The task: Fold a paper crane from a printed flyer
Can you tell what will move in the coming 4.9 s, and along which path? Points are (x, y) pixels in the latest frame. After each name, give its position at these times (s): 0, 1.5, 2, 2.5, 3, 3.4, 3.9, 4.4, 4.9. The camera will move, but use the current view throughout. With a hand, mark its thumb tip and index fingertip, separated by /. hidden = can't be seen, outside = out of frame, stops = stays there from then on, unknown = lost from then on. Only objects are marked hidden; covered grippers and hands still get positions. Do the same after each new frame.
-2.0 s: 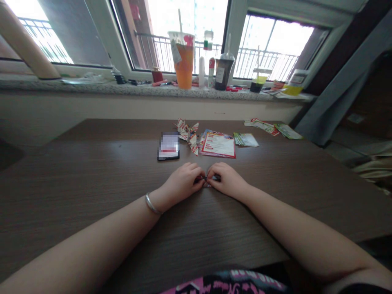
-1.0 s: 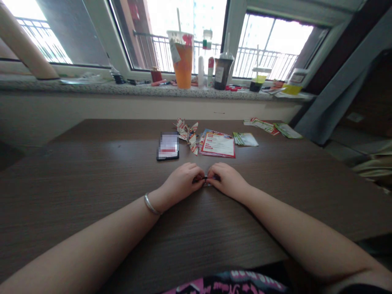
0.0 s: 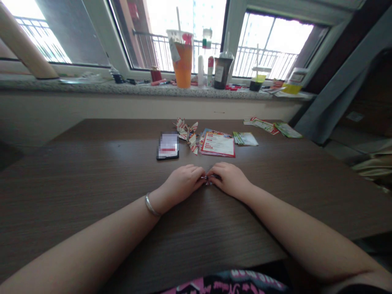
right hand: (210, 179)/(209, 178) (211, 179)/(209, 182) (211, 179)/(211, 179) (210, 180)/(212, 180) (210, 181)/(211, 180) (210, 182)/(210, 182) (211, 184)/(211, 185) (211, 187)/(211, 187) (211, 181)/(209, 180)

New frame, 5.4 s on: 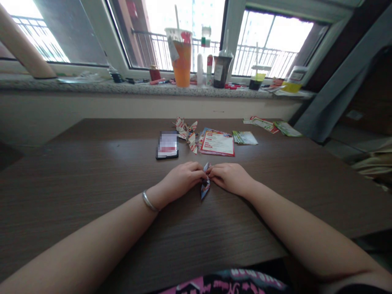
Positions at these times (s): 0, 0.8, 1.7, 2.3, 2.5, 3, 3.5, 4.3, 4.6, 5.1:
left hand: (203, 181)/(207, 180) (202, 184)/(207, 183) (203, 182)/(205, 181) (200, 184)/(199, 185) (201, 184)/(200, 184) (202, 183)/(201, 183) (202, 181)/(202, 180) (202, 179)/(202, 178) (202, 179)/(202, 178) (206, 184)/(206, 177)

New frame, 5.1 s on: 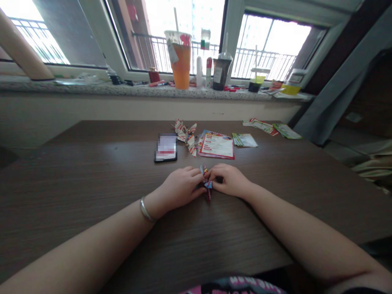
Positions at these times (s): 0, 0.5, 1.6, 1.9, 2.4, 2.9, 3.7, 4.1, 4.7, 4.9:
left hand: (206, 190)/(205, 182) (203, 186)/(201, 185) (200, 184)/(201, 182) (202, 182)/(203, 179) (202, 180)/(203, 181) (201, 177)/(200, 179) (201, 179)/(202, 173) (200, 179)/(202, 175) stops
right hand: (212, 183)/(211, 185) (212, 185)/(209, 184) (211, 182)/(208, 182) (211, 181)/(207, 181) (209, 179)/(210, 180) (207, 176)/(210, 177) (207, 176)/(208, 173) (207, 176)/(206, 170) (205, 177)/(203, 172) (205, 178)/(201, 173)

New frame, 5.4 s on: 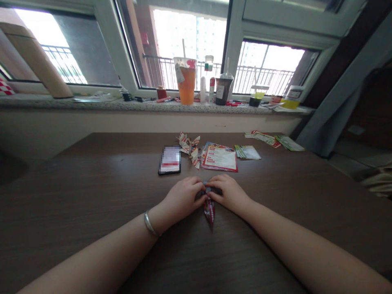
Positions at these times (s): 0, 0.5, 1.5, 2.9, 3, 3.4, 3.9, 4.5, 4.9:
left hand: (205, 197)/(205, 193) (206, 196)/(208, 190) (206, 199)/(203, 192) (206, 208)/(209, 206) (206, 206)/(208, 205) (202, 202)/(205, 202) (206, 204)/(205, 201) (204, 206)/(205, 206) (207, 213)/(206, 207)
right hand: (209, 194)/(205, 188) (209, 194)/(207, 189) (209, 197)/(206, 192) (214, 207)/(213, 205) (215, 204)/(212, 204) (217, 202)/(211, 201) (213, 211)/(210, 203) (212, 211)/(216, 210) (215, 207)/(212, 207)

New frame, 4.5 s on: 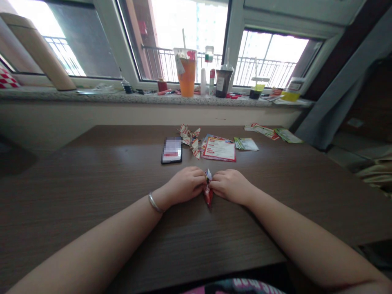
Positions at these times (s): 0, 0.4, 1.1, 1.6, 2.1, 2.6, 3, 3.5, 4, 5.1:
folded printed flyer (paper crane): (208, 188) (210, 184) (208, 178) (208, 178) (208, 177) (207, 176) (207, 176) stops
left hand: (204, 186)/(205, 186) (207, 191)/(206, 187) (205, 185)/(206, 186) (205, 183)/(204, 185) (207, 183)/(205, 185) (206, 180)/(203, 183) (205, 180)/(202, 176) (204, 181)/(205, 179) stops
right hand: (211, 190)/(215, 190) (214, 187)/(212, 187) (210, 185)/(211, 184) (210, 183)/(212, 184) (212, 184)/(212, 186) (209, 179)/(212, 182) (209, 180)/(212, 183) (208, 181)/(208, 177) (208, 181)/(207, 178) (211, 184)/(208, 180)

